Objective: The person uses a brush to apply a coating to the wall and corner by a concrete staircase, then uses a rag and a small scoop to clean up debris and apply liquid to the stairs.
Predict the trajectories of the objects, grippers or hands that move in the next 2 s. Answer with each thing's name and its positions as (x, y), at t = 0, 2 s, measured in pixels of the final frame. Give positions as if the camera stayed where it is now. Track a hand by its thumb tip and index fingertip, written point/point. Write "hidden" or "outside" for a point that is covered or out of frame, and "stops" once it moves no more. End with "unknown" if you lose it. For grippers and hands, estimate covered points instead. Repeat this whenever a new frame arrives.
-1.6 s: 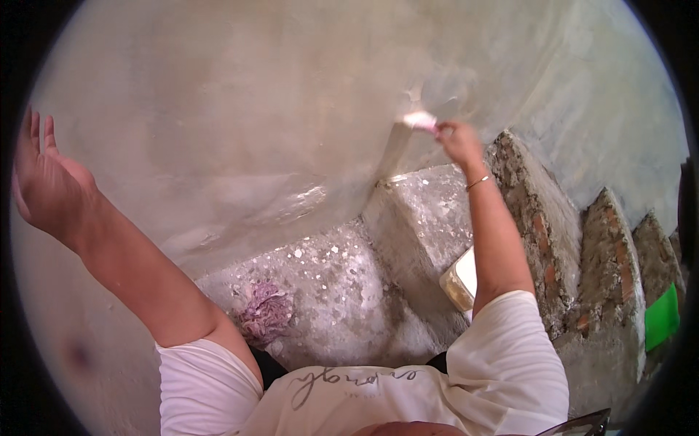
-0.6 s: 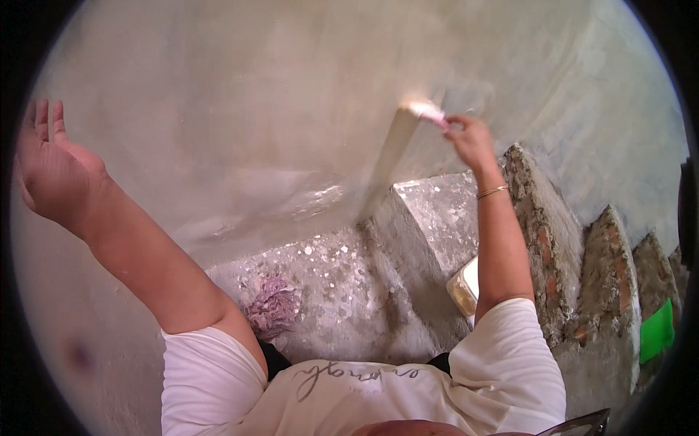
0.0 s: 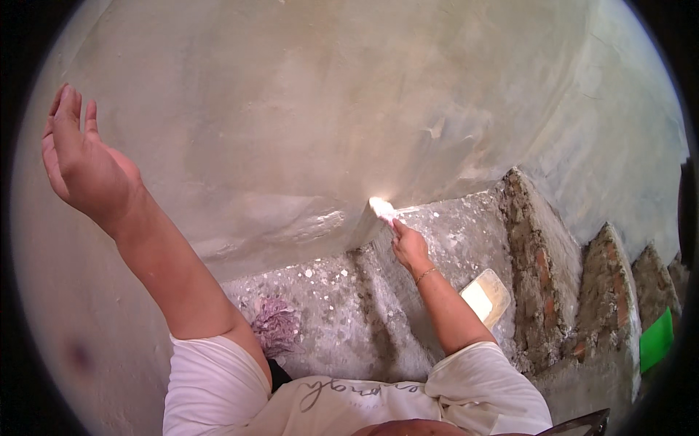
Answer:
pink-handled paintbrush: (387, 215) (342, 228)
right hand: (400, 234)/(397, 215) (356, 247)/(348, 230)

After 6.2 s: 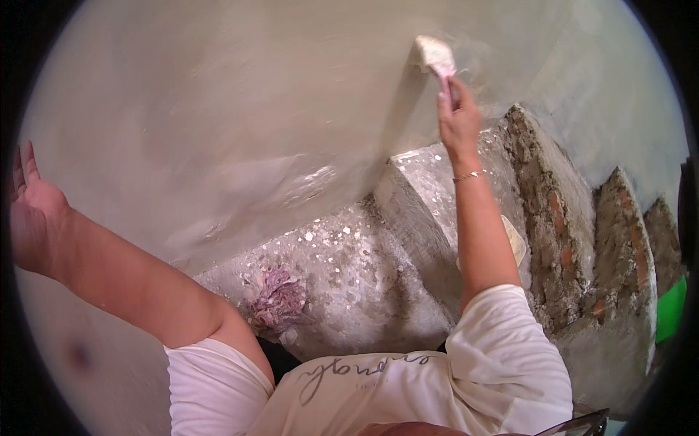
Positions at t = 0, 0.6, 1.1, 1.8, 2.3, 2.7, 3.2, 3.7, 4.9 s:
pink-handled paintbrush: (441, 65) (401, 151) (478, 60) (418, 91) (435, 51) (398, 128) (468, 31) (425, 145) (493, 250)
right hand: (444, 98)/(452, 82) (415, 157)/(415, 150) (485, 86)/(485, 76) (412, 127)/(422, 96) (444, 76)/(431, 74) (407, 140)/(400, 150) (464, 72)/(476, 45) (433, 174)/(430, 154) (503, 252)/(511, 252)

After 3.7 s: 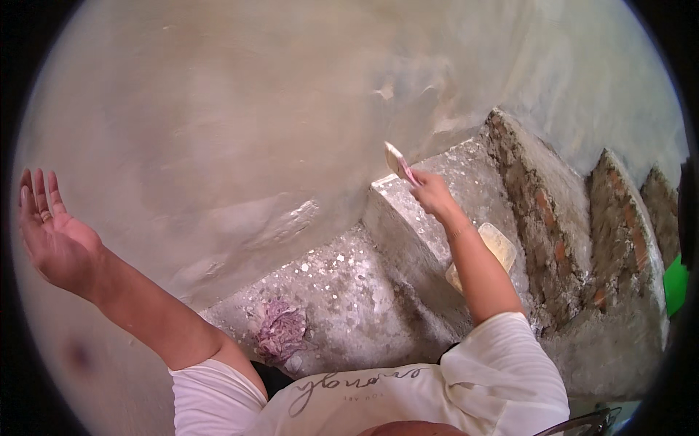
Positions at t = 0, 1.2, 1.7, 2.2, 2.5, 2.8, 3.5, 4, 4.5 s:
pink-handled paintbrush: (402, 167) (484, 259) (522, 246) (490, 258) (522, 247) (514, 265) (498, 164) (461, 104) (478, 66)
left hand: (26, 206)/(29, 178) (395, 259)/(371, 247) (359, 314)/(339, 296) (371, 319)/(338, 300) (354, 325)/(319, 299) (364, 332)/(322, 302) (353, 337)/(319, 300) stops
right hand: (413, 193)/(408, 174) (494, 259)/(503, 257) (540, 260)/(540, 252) (501, 261)/(507, 259) (540, 264)/(543, 254) (531, 286)/(535, 275) (512, 182)/(511, 176) (477, 106)/(472, 104) (481, 85)/(487, 76)

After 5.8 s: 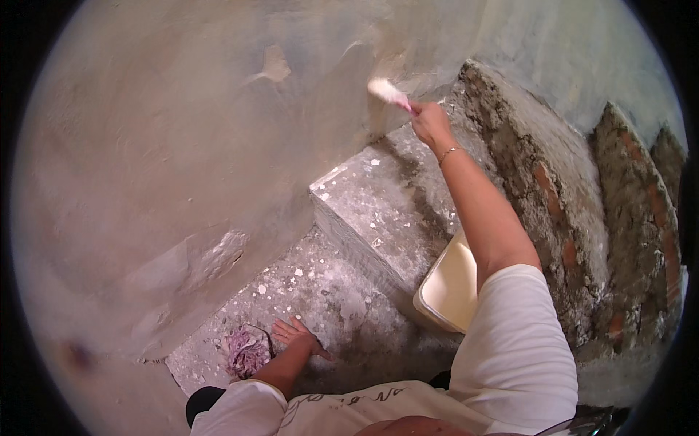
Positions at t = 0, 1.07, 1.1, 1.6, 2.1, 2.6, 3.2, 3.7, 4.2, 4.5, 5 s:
pink-handled paintbrush: (395, 97) (403, 99) (407, 99) (403, 9) (338, 165) (292, 80) (291, 136) (335, 138) outside (349, 25) (366, 113)
left hand: (330, 356)/(288, 318) (322, 348)/(285, 320) (318, 340)/(285, 316) (329, 354)/(289, 314) (273, 326)/(268, 324) (244, 362)/(242, 361) (244, 362)/(239, 354) (259, 376)/(260, 345) (249, 366)/(255, 355) stops
right hand: (412, 105)/(408, 96) (419, 113)/(419, 110) (421, 111)/(423, 110) (425, 33)/(420, 22) (354, 182)/(356, 169) (297, 130)/(299, 99) (323, 132)/(317, 121) (352, 128)/(359, 118) outside (372, 55)/(371, 40) (387, 115)/(382, 110)

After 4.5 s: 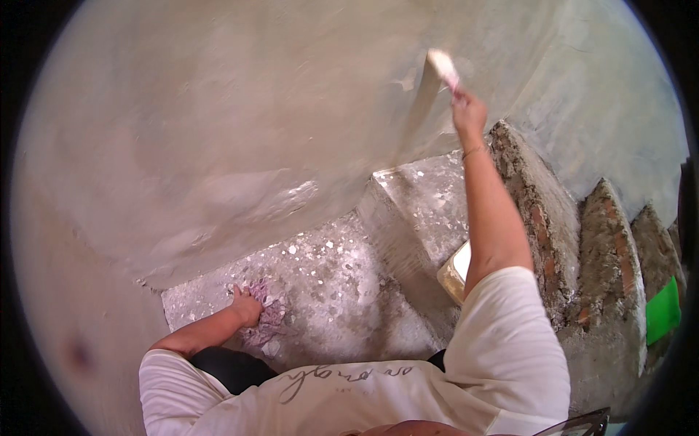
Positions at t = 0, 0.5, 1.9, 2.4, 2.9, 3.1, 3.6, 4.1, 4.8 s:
pink-handled paintbrush: (448, 74) (431, 135) (503, 260) (485, 243) (511, 272) stops
clear plastic tub of coating: (455, 274) (455, 274) (455, 274) (455, 274) (455, 274) (455, 274) (476, 276) (494, 296) (493, 297)
left hand: (253, 320)/(260, 311) (251, 323)/(258, 315) (240, 308)/(240, 304) (232, 312)/(235, 306) (233, 313)/(234, 308) (235, 310)/(235, 306) (233, 311)/(234, 306) (231, 309)/(233, 305) (250, 324)/(256, 291)
right hand: (454, 99)/(456, 89) (444, 141)/(441, 137) (508, 282)/(513, 274) (492, 261)/(497, 254) (508, 273)/(514, 270) (488, 287)/(487, 299) (493, 295)/(490, 301) (512, 315)/(508, 322) (529, 301)/(533, 299)

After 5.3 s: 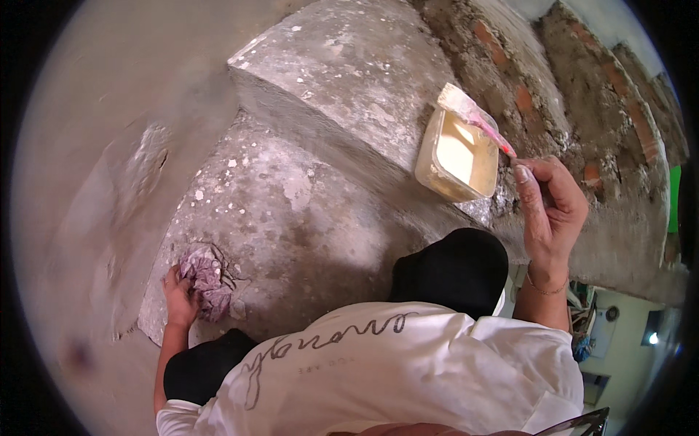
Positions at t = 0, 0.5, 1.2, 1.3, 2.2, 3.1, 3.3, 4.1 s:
green plastic scoop: (675, 196) (675, 196) (675, 196) (675, 196) (675, 196) hidden hidden (344, 77)
left hand: (198, 295)/(192, 283) (207, 304)/(174, 279) (223, 308)/(177, 287) (226, 307)/(181, 281) (212, 214)/(209, 175) (256, 208)/(249, 172) (257, 210)/(250, 173) (244, 232)/(232, 189)
right hand: (524, 171)/(525, 169) (508, 201)/(510, 200) (423, 239)/(427, 215) (426, 238)/(430, 216) (663, 167)/(676, 158) unknown

